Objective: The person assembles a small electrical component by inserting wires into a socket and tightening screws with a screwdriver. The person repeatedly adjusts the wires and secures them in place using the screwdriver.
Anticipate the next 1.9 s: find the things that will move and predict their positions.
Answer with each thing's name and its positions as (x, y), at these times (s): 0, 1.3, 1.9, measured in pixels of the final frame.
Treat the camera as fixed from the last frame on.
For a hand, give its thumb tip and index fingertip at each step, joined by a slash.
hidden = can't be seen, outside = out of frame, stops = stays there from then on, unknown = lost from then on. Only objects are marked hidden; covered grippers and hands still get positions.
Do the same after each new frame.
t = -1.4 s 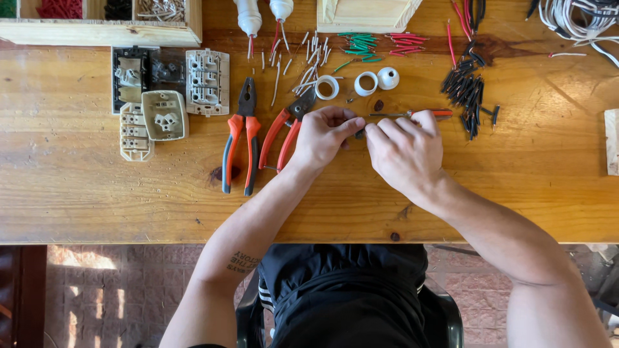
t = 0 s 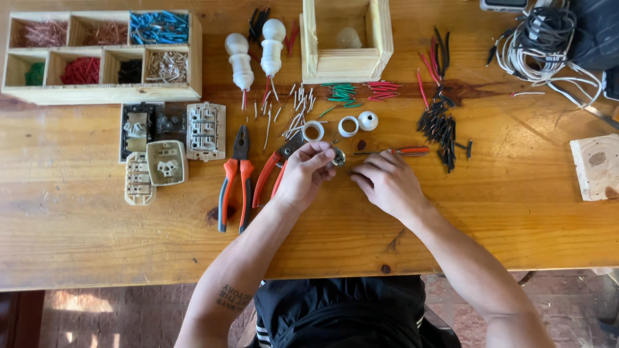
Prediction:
left hand: (332, 152)/(330, 147) (331, 154)/(336, 145) (321, 143)/(319, 142)
right hand: (354, 172)/(354, 168) (350, 164)/(345, 147) (384, 156)/(383, 141)

